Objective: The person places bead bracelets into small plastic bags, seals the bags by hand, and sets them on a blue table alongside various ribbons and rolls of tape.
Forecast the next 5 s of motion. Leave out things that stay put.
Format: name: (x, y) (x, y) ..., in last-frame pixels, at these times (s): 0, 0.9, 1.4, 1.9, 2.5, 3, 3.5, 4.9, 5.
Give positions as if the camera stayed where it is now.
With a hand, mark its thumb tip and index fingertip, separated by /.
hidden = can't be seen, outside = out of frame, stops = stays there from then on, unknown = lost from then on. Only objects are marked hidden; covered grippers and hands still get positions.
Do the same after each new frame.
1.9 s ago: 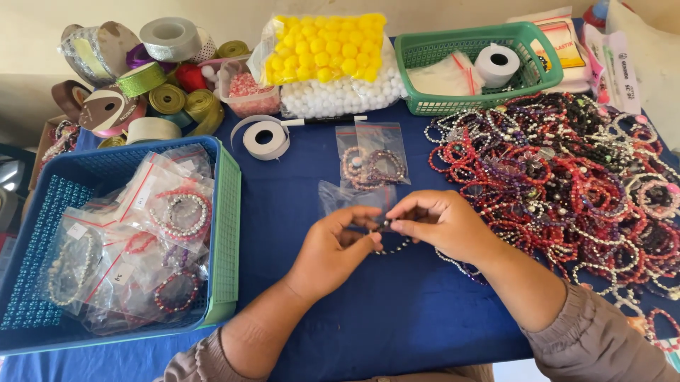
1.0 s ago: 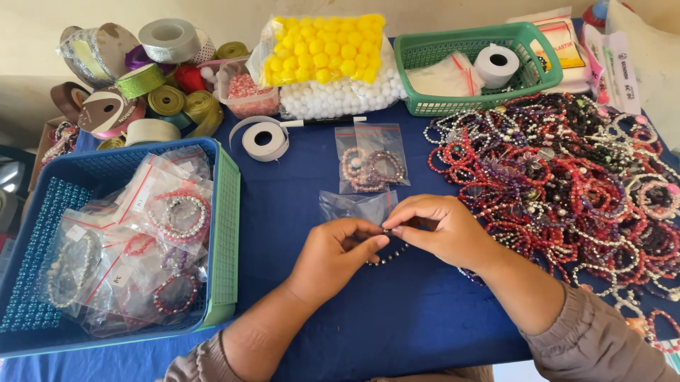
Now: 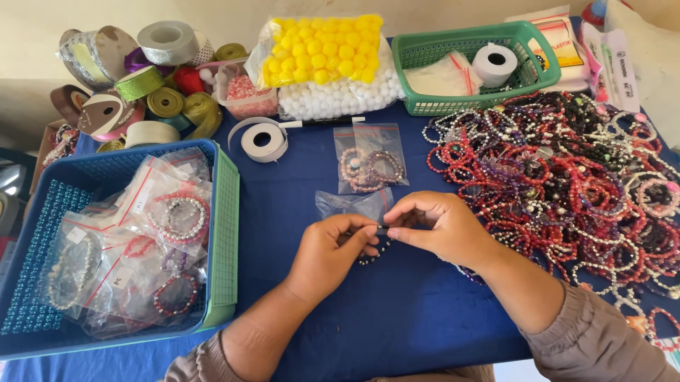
black and white bead bracelet: (372, 244) (378, 244) (388, 242) (382, 241) (380, 230) (399, 223) (413, 226) (382, 221) (379, 224)
small clear zip bag: (353, 206) (353, 206) (353, 206) (353, 206) (353, 206) (353, 206) (360, 214) (374, 226) (372, 228)
left hand: (370, 230)/(376, 228) (370, 232)/(376, 228) (369, 228)/(373, 223) (371, 229)/(379, 230) (362, 225)/(372, 213) (369, 239)/(379, 216) (381, 255)/(386, 193) (396, 249)/(379, 194) (397, 248)/(379, 194)
right hand: (393, 235)/(388, 221) (390, 238)/(384, 222) (401, 229)/(390, 219) (393, 232)/(389, 221) (396, 232)/(386, 210) (414, 212)/(407, 205) (427, 211)/(415, 204) (403, 228)/(396, 206) (399, 230)/(394, 214)

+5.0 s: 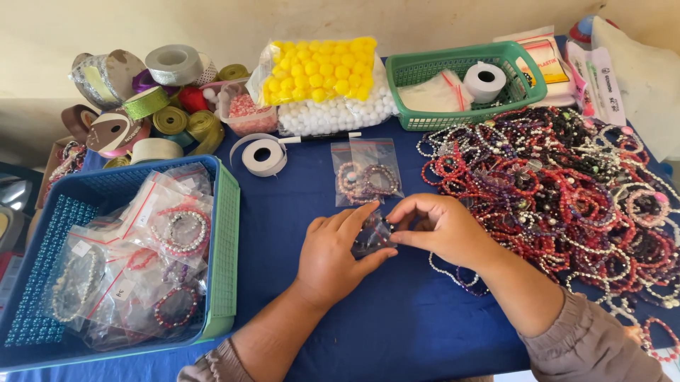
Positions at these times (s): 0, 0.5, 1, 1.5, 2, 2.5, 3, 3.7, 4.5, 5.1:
black and white bead bracelet: (377, 232) (371, 233) (395, 216) (381, 256) (366, 237) (386, 266) (378, 280) (378, 281) (384, 277) (389, 275)
small clear zip bag: (369, 236) (369, 232) (393, 218) (386, 244) (356, 222) (387, 250) (379, 269) (379, 270) (384, 265) (389, 262)
left hand: (393, 256)/(376, 203) (395, 251)/(373, 200) (377, 248)/(374, 214) (386, 252)/(386, 226) (347, 217)/(342, 209) (373, 236)/(373, 232) (375, 235)/(377, 232) (378, 237)/(381, 237) (375, 237)/(376, 236) (374, 238)/(375, 233)
right hand: (396, 238)/(392, 223) (395, 230)/(387, 227) (422, 194)/(417, 192) (411, 216)/(401, 209) (397, 239)/(392, 230) (405, 219)/(397, 208) (393, 232)/(386, 230) stops

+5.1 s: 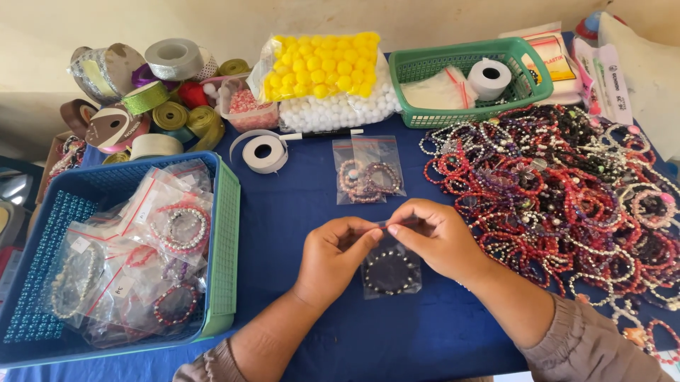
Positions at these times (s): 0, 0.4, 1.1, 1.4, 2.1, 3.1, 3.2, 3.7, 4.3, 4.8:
black and white bead bracelet: (390, 273) (397, 274) (399, 272) (392, 271) (386, 275) (372, 275) (374, 277) (370, 276) (379, 275) (383, 268)
small clear zip bag: (390, 260) (396, 261) (400, 263) (392, 261) (387, 265) (371, 263) (374, 264) (371, 266) (380, 265) (384, 258)
left hand: (375, 235)/(377, 230) (374, 235)/(377, 232) (375, 239)/(371, 235) (369, 235)/(363, 229) (375, 235)/(370, 235) (372, 233)/(366, 231) (375, 237)/(368, 233) (373, 233)/(369, 231) (375, 237)/(372, 234) (371, 235)/(367, 232)

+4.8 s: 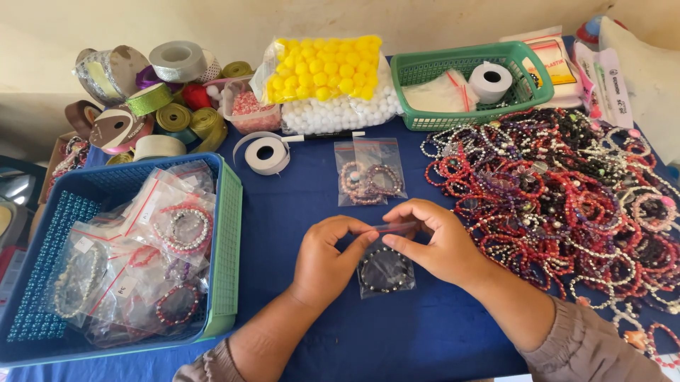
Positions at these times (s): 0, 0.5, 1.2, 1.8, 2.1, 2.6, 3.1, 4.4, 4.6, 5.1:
black and white bead bracelet: (385, 270) (389, 269) (396, 205) (399, 191) (397, 192) (407, 188) stops
small clear zip bag: (386, 260) (389, 260) (400, 186) (398, 176) (397, 179) (409, 178) stops
left hand: (373, 236)/(369, 234) (374, 236)/(368, 234) (382, 249)/(365, 196) (407, 273)/(393, 221) (408, 267)/(390, 217) (415, 263)/(400, 215) (451, 139)/(446, 136) (447, 101)/(444, 99) (449, 96)/(447, 94) (462, 63)/(461, 62)
right hand: (388, 240)/(388, 223) (391, 232)/(392, 230) (414, 200)/(433, 191) (421, 200)/(413, 173) (417, 211)/(409, 182) (409, 218)/(407, 192) (475, 142)/(472, 135) (475, 106)/(472, 106) (473, 100)/(476, 97) (483, 91)/(478, 89)

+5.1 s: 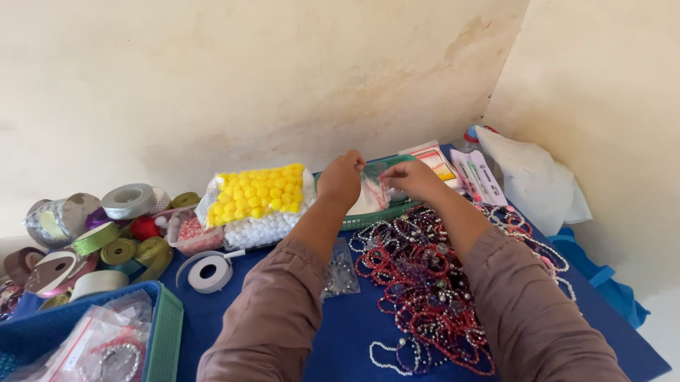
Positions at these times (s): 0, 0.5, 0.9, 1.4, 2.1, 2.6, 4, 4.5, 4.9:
empty clear zip bag: (371, 185) (345, 242) (312, 300) (293, 316) (303, 323) (304, 326) (282, 304) (283, 304) (301, 315)
left hand: (359, 166)/(359, 165) (329, 225)/(330, 218) (298, 310)/(288, 273) (311, 315)/(305, 306) (301, 308)/(306, 307) (304, 311)/(307, 306) (300, 323)/(298, 321) stops
right hand: (385, 183)/(382, 181) (365, 227)/(361, 230) (331, 289)/(331, 290) (320, 310)/(323, 312) (312, 322)/(316, 318) (310, 325)/(315, 320) (311, 320)/(309, 313) stops

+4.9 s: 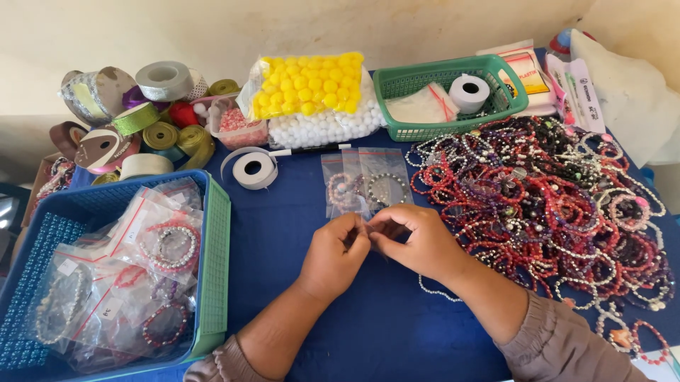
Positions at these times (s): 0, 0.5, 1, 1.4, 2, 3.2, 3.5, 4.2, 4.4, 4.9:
empty clear zip bag: (365, 228) (352, 226) (373, 246) (373, 250) (375, 249) (363, 236) (368, 229) (416, 268) (397, 268) (395, 274)
left hand: (364, 234)/(362, 235) (371, 244)/(370, 239) (369, 227)/(365, 216) (368, 224)/(364, 220) (368, 228)/(366, 226) (387, 248)/(370, 205) (382, 240)/(379, 209) (377, 236)/(383, 238) (376, 233)/(382, 240) (376, 236)/(379, 246)
right hand: (373, 238)/(371, 227) (378, 232)/(369, 213) (382, 219)/(375, 213) (381, 223)/(373, 215) (379, 224)/(387, 215) (389, 224)/(377, 223) (382, 229)/(382, 226) (395, 234)/(391, 234) (402, 234)/(399, 233) (392, 239)/(388, 242)

